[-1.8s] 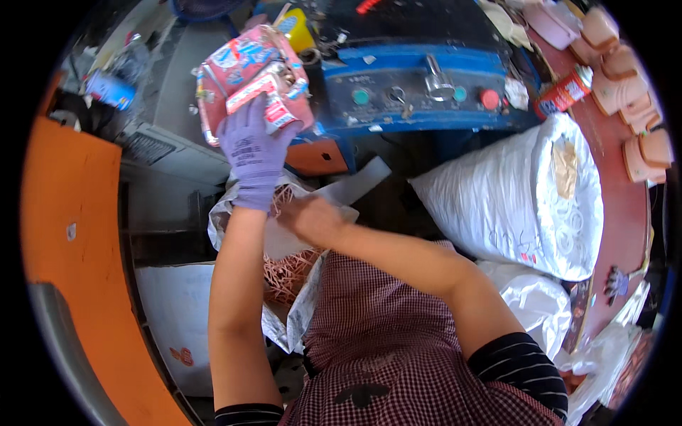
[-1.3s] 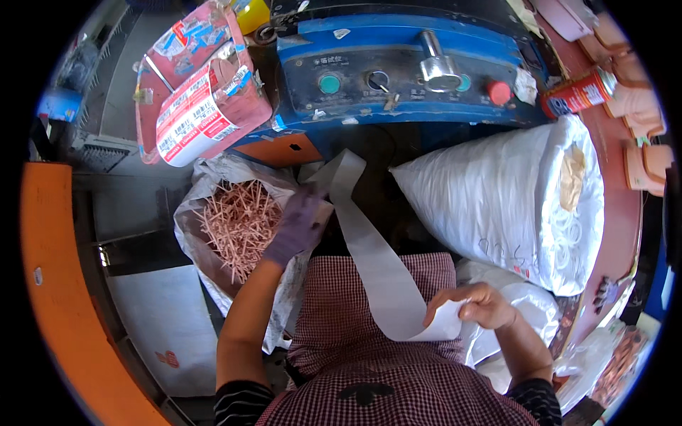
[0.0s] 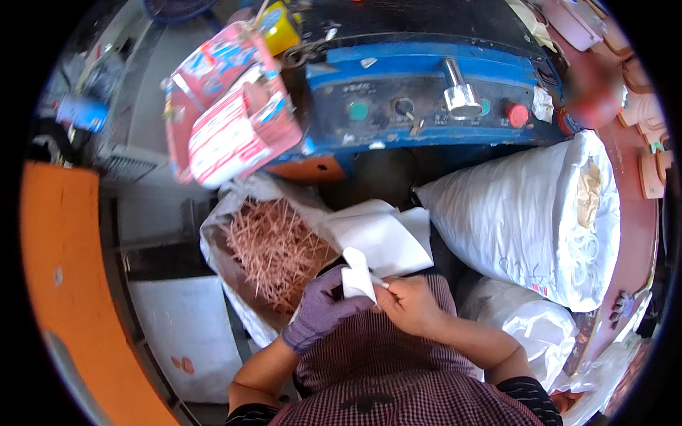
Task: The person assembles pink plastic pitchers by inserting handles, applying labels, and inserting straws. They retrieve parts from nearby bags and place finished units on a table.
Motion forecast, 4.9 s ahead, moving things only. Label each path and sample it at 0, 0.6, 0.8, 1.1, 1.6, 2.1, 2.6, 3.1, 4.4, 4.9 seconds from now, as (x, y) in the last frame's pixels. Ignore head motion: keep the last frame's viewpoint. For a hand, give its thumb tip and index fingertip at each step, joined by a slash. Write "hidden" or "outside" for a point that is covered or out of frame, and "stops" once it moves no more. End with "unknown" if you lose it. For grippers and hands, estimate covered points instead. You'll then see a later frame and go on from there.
white backing paper strip: (373, 245) (333, 383) (373, 388) outside (267, 400) hidden hidden hidden hidden hidden
pink plastic pitcher: hidden hidden hidden hidden hidden (218, 410) (218, 410) (218, 410) (218, 410) (224, 379)
left hand: (369, 307)/(367, 279) outside/(318, 411) outside/(382, 415) outside (250, 401)/(236, 391) outside outside outside outside (254, 368)/(253, 365)
right hand: (375, 292)/(389, 297) (385, 379)/(368, 357) (395, 380)/(379, 339) (375, 418)/(378, 400) outside (303, 369)/(305, 365) (319, 341)/(321, 338) (330, 323)/(333, 321) (343, 315)/(346, 314) (409, 288)/(410, 291)

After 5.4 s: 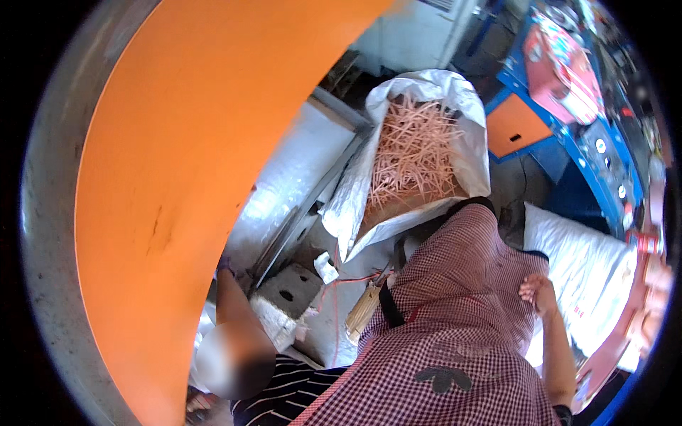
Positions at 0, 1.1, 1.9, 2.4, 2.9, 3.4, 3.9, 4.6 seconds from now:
pink plastic pitcher: hidden (619, 206) hidden (589, 277) (496, 305) (396, 209) (337, 183) (353, 166)
beige wiping cloth: (620, 276) (620, 276) (620, 276) (608, 270) (604, 272) (491, 233) (486, 230) (487, 217)
thin pink plastic stick: hidden (492, 350) (455, 379) (428, 395) (380, 421) (358, 376) hidden hidden
left hand: (217, 243)/(199, 248) (583, 243)/(602, 248) (616, 338)/(616, 362) (517, 290)/(533, 305) (436, 315)/(462, 306) (369, 275)/(393, 257) (365, 257)/(382, 237) (370, 252)/(390, 235)
right hand: (532, 276)/(527, 280) (522, 300)/(516, 299) (548, 310)/(548, 305) (608, 285)/(613, 279) (609, 280)/(614, 271) (495, 231)/(496, 223) (484, 222)/(484, 220) (485, 213)/(483, 209)

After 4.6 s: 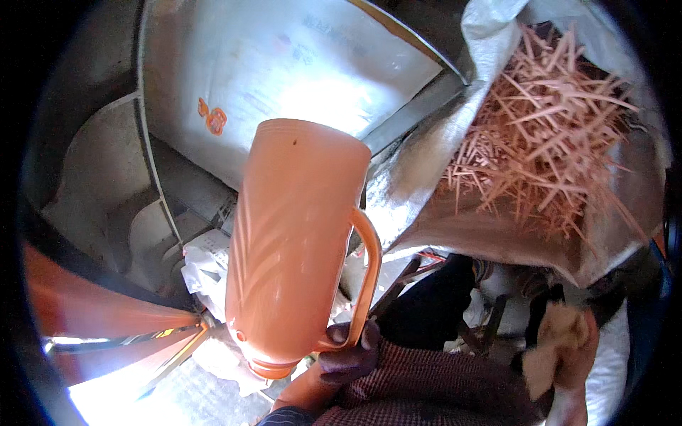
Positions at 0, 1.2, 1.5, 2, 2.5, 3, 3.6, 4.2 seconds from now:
pink plastic pitcher: (296, 245) outside outside outside outside outside outside outside
beige wiping cloth: (554, 346) hidden hidden hidden outside hidden hidden hidden
thin pink plastic stick: hidden (250, 421) outside outside outside outside outside outside
left hand: (336, 336)/(368, 338) outside outside outside outside outside outside outside

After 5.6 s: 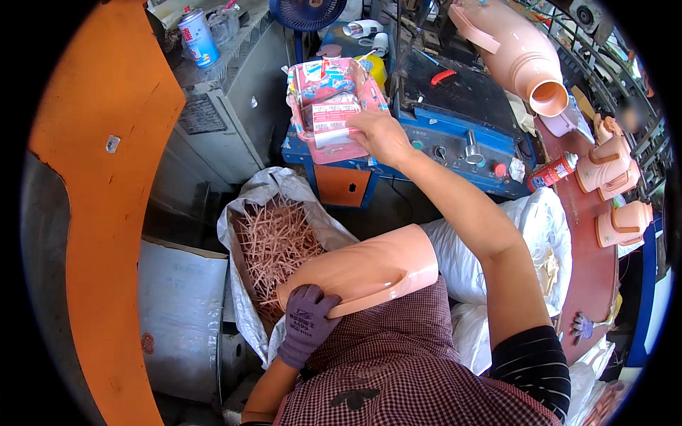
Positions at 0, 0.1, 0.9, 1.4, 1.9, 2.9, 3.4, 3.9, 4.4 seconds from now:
pink plastic pitcher: (362, 272) (362, 271) (360, 276) (377, 276) (376, 277) (366, 341) (391, 338) (324, 338) (382, 317)
roll of red and white labels: (335, 119) (336, 121) (365, 145) stops
small red and white sticker: hidden hidden (381, 203) (422, 272) (424, 271) hidden hidden hidden hidden
thin pink plastic stick: hidden hidden hidden hidden hidden (327, 275) (364, 346) hidden hidden
left hand: (340, 315)/(335, 302) (340, 316)/(336, 304) (332, 320)/(325, 309) (344, 323)/(337, 314) (346, 325)/(339, 316) (332, 338)/(334, 223) (378, 357)/(399, 284) (301, 349)/(236, 262) (381, 322)/(324, 272)
right hand: (353, 136)/(354, 126) (353, 136)/(355, 126) (391, 207)/(398, 203) (431, 267)/(433, 269) (429, 266)/(435, 266) (432, 363)/(433, 347) (374, 395)/(375, 372) (502, 245)/(503, 235) (550, 234)/(554, 239)

